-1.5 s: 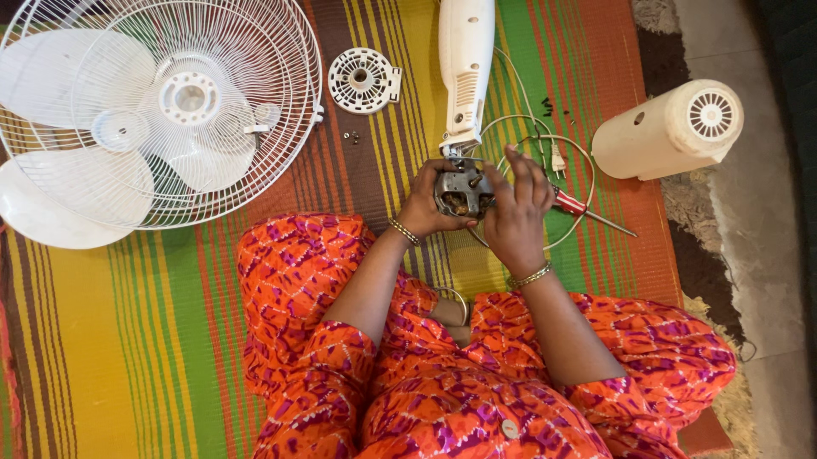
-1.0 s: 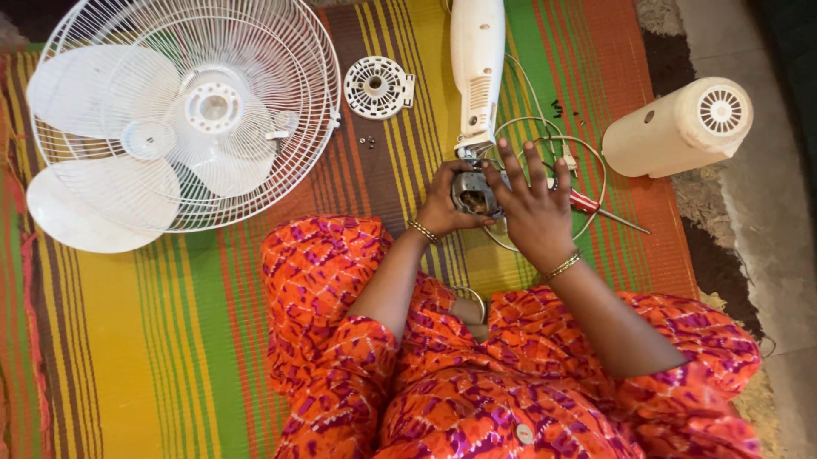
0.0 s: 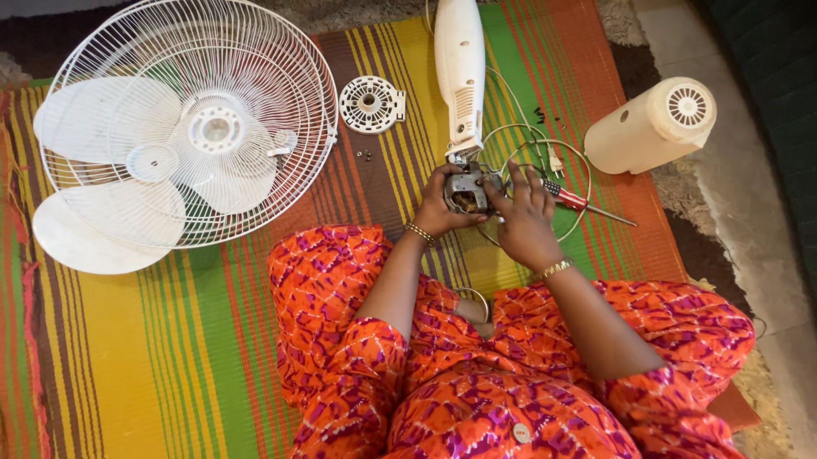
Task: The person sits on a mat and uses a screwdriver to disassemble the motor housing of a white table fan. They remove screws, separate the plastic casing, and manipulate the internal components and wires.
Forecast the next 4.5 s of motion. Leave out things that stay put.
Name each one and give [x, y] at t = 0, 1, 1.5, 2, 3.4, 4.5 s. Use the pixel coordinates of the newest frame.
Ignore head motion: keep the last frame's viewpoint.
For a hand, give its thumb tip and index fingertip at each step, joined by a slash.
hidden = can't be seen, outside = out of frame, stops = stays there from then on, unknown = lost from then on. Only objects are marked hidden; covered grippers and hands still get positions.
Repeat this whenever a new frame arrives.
white plastic oscillation gearbox with knob: hidden hidden hidden [504, 197] [512, 175] [494, 150]
right hand: [503, 221]/[484, 182] [495, 219]/[473, 190] [501, 228]/[466, 192] [478, 208]/[511, 167] [512, 169]/[507, 167] [496, 168]/[501, 144]

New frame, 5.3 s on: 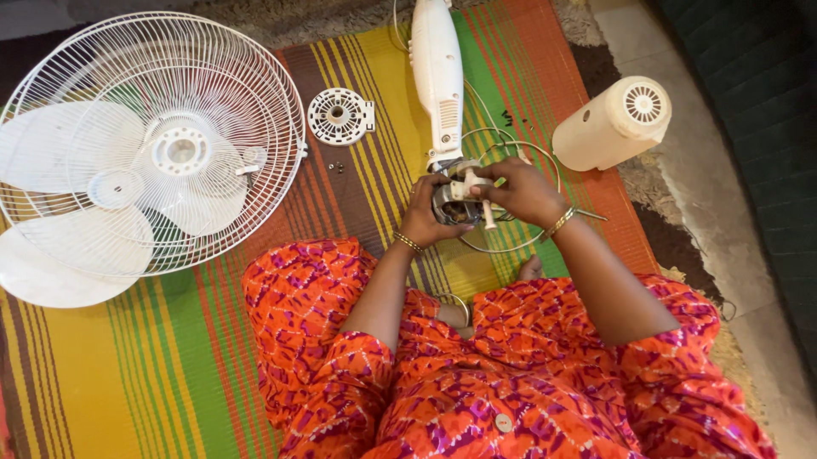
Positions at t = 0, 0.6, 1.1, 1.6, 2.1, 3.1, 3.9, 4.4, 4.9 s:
left hand: [468, 230]/[445, 181] [461, 230]/[437, 180] [457, 230]/[433, 177] [458, 223]/[430, 175] [457, 214]/[445, 183] [460, 221]/[445, 200] [457, 220]/[440, 202] [457, 223]/[446, 204] [442, 211]/[442, 205]
right hand: [478, 193]/[482, 175] [475, 194]/[468, 175] [461, 192]/[460, 175] [476, 188]/[469, 167] [489, 201]/[477, 171] [500, 199]/[484, 174] [489, 203]/[482, 176] [473, 209]/[470, 177] [492, 208]/[478, 179]

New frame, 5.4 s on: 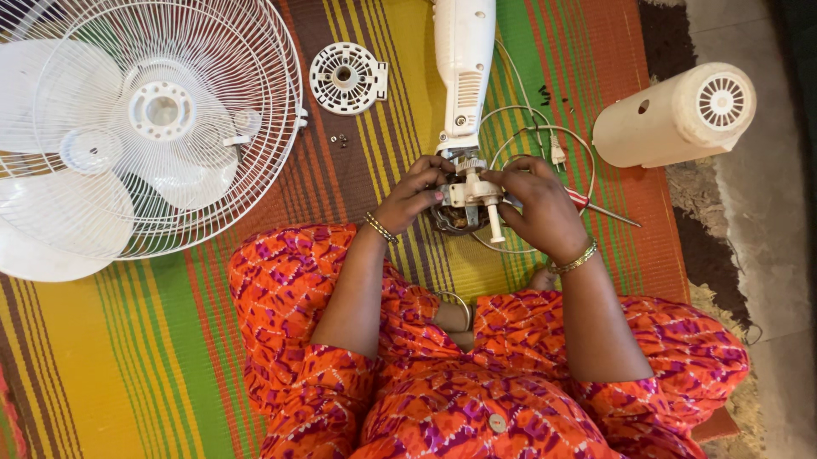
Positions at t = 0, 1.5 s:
white plastic oscillation gearbox with knob: [475, 190] [444, 193]
left hand: [444, 193]/[440, 194] [419, 177]/[440, 179]
right hand: [503, 205]/[485, 174] [507, 197]/[500, 162]

